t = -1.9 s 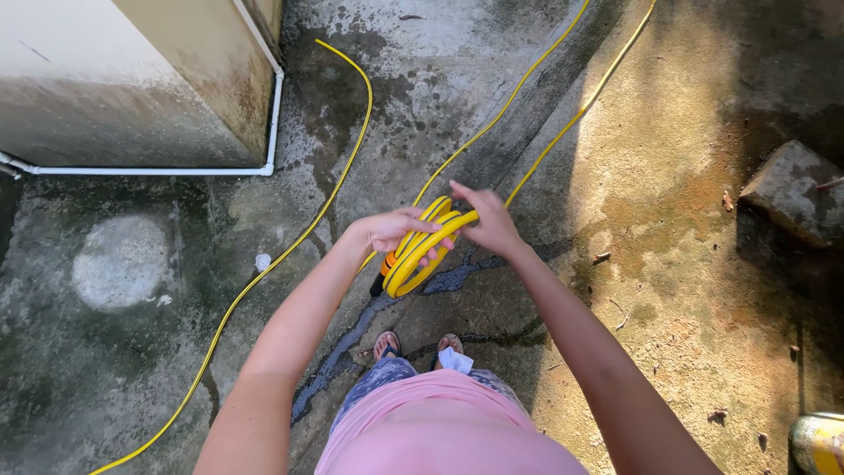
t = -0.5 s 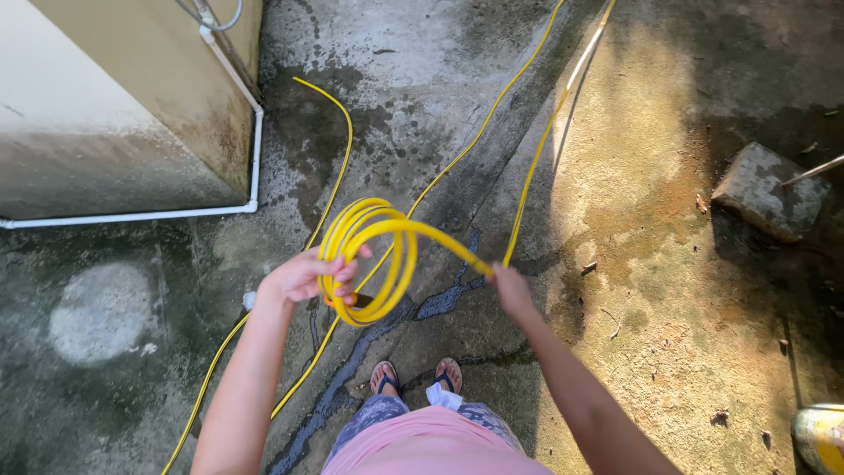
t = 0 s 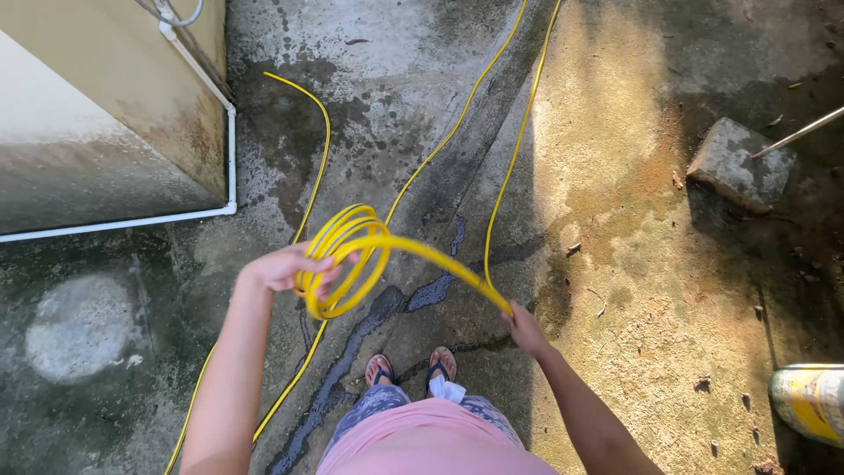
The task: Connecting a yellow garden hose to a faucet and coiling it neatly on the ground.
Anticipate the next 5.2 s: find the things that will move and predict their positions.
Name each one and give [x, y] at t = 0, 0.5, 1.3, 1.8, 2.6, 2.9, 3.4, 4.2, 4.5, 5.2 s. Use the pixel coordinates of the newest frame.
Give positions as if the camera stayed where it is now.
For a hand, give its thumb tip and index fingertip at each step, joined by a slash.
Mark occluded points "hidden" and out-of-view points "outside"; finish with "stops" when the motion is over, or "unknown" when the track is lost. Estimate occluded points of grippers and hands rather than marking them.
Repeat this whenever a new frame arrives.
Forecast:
yellow garden hose with nozzle: [346, 257] [355, 243] [370, 222] [411, 203] [398, 214] [395, 215] [396, 246] [413, 264] [398, 278] [267, 268]
left hand: [331, 265]/[355, 262] [337, 223]/[354, 232] [358, 224]/[370, 226] [443, 213]/[445, 211] [433, 277]/[428, 253] [419, 290]/[413, 261] [425, 298]/[419, 268] [422, 292]/[412, 285] [430, 286]/[421, 283] [242, 243]/[260, 239]
right hand: [498, 319]/[498, 319] [583, 223]/[578, 222] [559, 233]/[556, 231] [461, 307]/[466, 308] [466, 278]/[466, 270] [471, 270]/[472, 278] [456, 280]/[460, 292] [450, 247]/[436, 254] [475, 242]/[468, 207] [438, 338]/[438, 325]

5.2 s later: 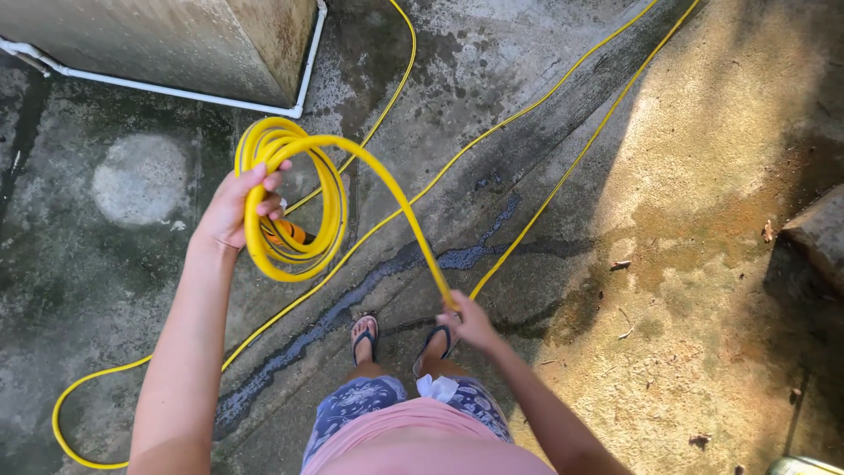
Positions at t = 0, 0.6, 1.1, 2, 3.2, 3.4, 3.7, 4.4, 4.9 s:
yellow garden hose with nozzle: [290, 198] [267, 232] [273, 216] [338, 215] [396, 261] [387, 237] [374, 235] [391, 274] [365, 241]
left hand: [267, 170]/[288, 170] [237, 193]/[250, 211] [257, 193]/[275, 194] [358, 258]/[376, 226] [398, 315]/[431, 284] [383, 292]/[400, 272] [377, 299]/[376, 286] [396, 296]/[399, 295] [315, 282]/[348, 265]
right hand: [437, 318]/[442, 305] [484, 261]/[487, 261] [378, 287]/[388, 297] [380, 311]/[395, 313] [425, 306]/[446, 284] [438, 292]/[442, 276] [427, 301]/[433, 291] [421, 295]/[432, 271] [490, 242]/[488, 229]

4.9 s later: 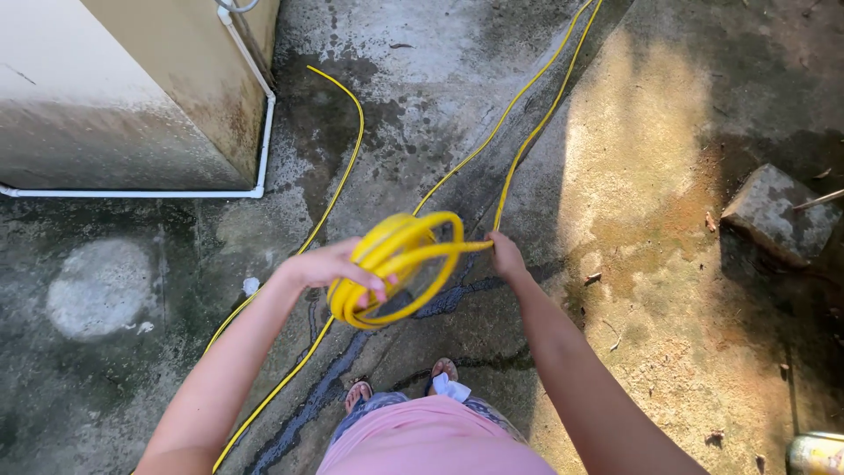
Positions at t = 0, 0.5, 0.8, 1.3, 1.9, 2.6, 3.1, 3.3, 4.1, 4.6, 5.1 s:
yellow garden hose with nozzle: [389, 264] [325, 238] [354, 250] [326, 234] [339, 233] [424, 235] [424, 201] [428, 220] [429, 280] [410, 273] [422, 230]
left hand: [376, 290]/[396, 274] [295, 243]/[306, 238] [356, 251]/[357, 252] [276, 243]/[298, 241] [348, 233]/[351, 229] [427, 242]/[435, 235] [444, 257]/[461, 234] [439, 275]/[457, 256] [432, 302]/[429, 296] [425, 279]/[431, 276] [440, 219]/[447, 213]
right hand: [490, 248]/[486, 238] [460, 366]/[470, 361] [522, 296]/[521, 293] [517, 278]/[523, 277] [503, 366]/[513, 373] [541, 325]/[538, 324] [428, 295]/[438, 293] [438, 303]/[437, 294] [457, 300]/[457, 290] [448, 270]/[450, 266] [421, 282]/[427, 271]

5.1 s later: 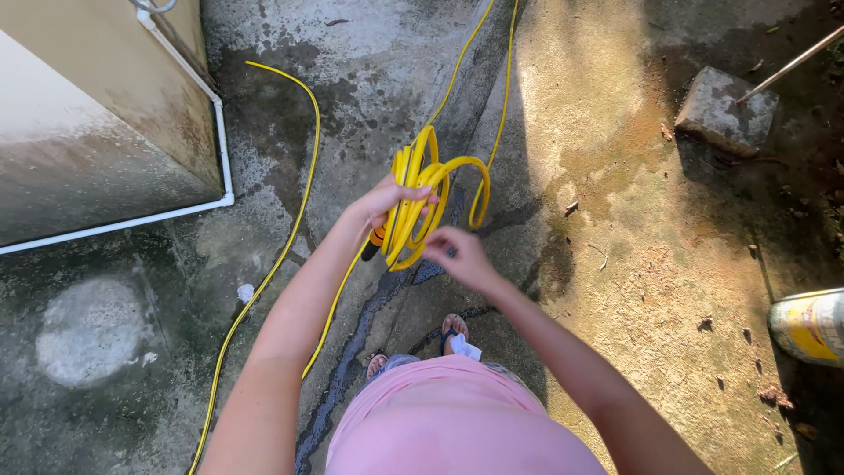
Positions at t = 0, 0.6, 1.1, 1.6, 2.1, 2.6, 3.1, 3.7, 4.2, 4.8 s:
yellow garden hose with nozzle: [414, 205] [370, 187] [403, 181] [366, 170] [363, 204] [351, 203] [336, 190] [417, 235] [413, 239] [330, 176]
left hand: [429, 189]/[434, 183] [382, 168]/[386, 167] [414, 192]/[420, 190] [374, 176]/[381, 174] [363, 207]/[371, 202] [348, 207]/[356, 200] [364, 206]/[362, 193] [442, 242]/[445, 233] [434, 256]/[438, 249] [365, 179]/[364, 183]
right hand: [425, 254]/[428, 242] [534, 234]/[528, 226] [480, 270]/[478, 277] [469, 270]/[460, 268] [493, 251]/[483, 249] [478, 297]/[483, 295] [504, 250]/[508, 237] [433, 284]/[437, 275] [450, 239]/[449, 223] [495, 209]/[494, 206]

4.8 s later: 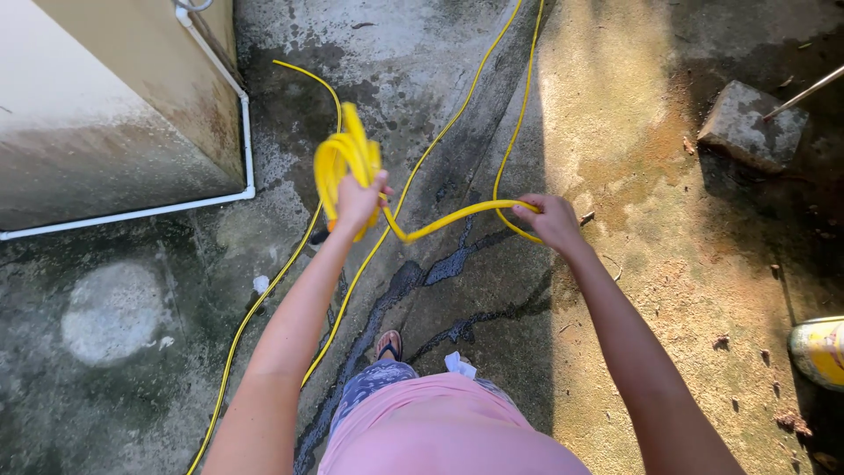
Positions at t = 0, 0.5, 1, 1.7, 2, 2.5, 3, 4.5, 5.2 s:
yellow garden hose with nozzle: [350, 169] [344, 175] [394, 189] [403, 191] [393, 182] [321, 186] [337, 191] [412, 187] [403, 208]
left hand: [384, 174]/[383, 178] [368, 178]/[370, 182] [428, 217]/[427, 212] [407, 217]/[414, 212] [394, 213]/[402, 208] [337, 193]/[340, 194] [350, 198]/[354, 195] [426, 186]/[436, 178] [434, 230]/[438, 208]
right hand: [512, 212]/[511, 208] [505, 241]/[501, 241] [465, 278]/[471, 273] [446, 280]/[457, 263] [429, 258]/[426, 259] [472, 274]/[469, 274] [488, 286]/[483, 291] [488, 286]/[486, 291] [444, 292]/[460, 286]

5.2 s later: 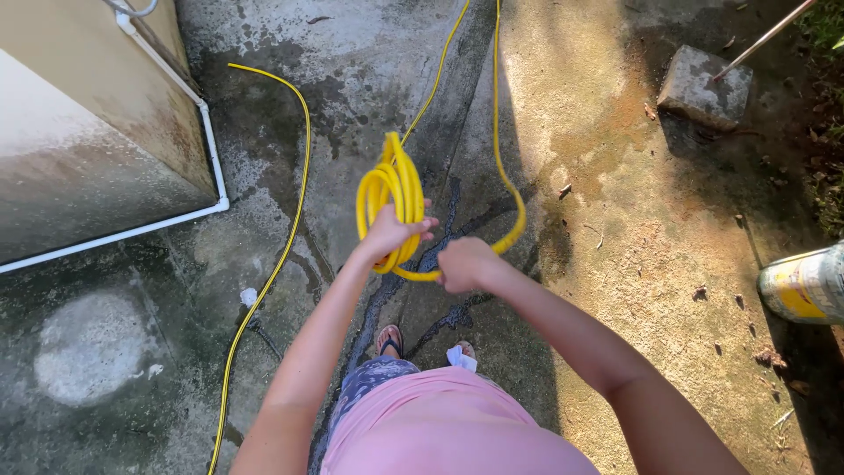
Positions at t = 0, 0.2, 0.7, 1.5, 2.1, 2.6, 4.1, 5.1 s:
yellow garden hose with nozzle: [393, 205] [412, 216] [416, 235] [399, 234] [386, 243] [355, 234] [419, 262] [438, 178]
left hand: [427, 222]/[427, 201] [439, 227]/[440, 220] [437, 246]/[434, 239] [414, 235]/[416, 227] [380, 257]/[404, 232] [345, 228]/[356, 223] [430, 239]/[434, 244] [485, 223]/[482, 212]
right hand: [444, 282]/[459, 275] [438, 264]/[443, 252] [468, 207]/[464, 196] [429, 209]/[436, 164] [464, 211]/[459, 202] [522, 359]/[529, 364] [544, 474]/[552, 474] [472, 289]/[475, 293]

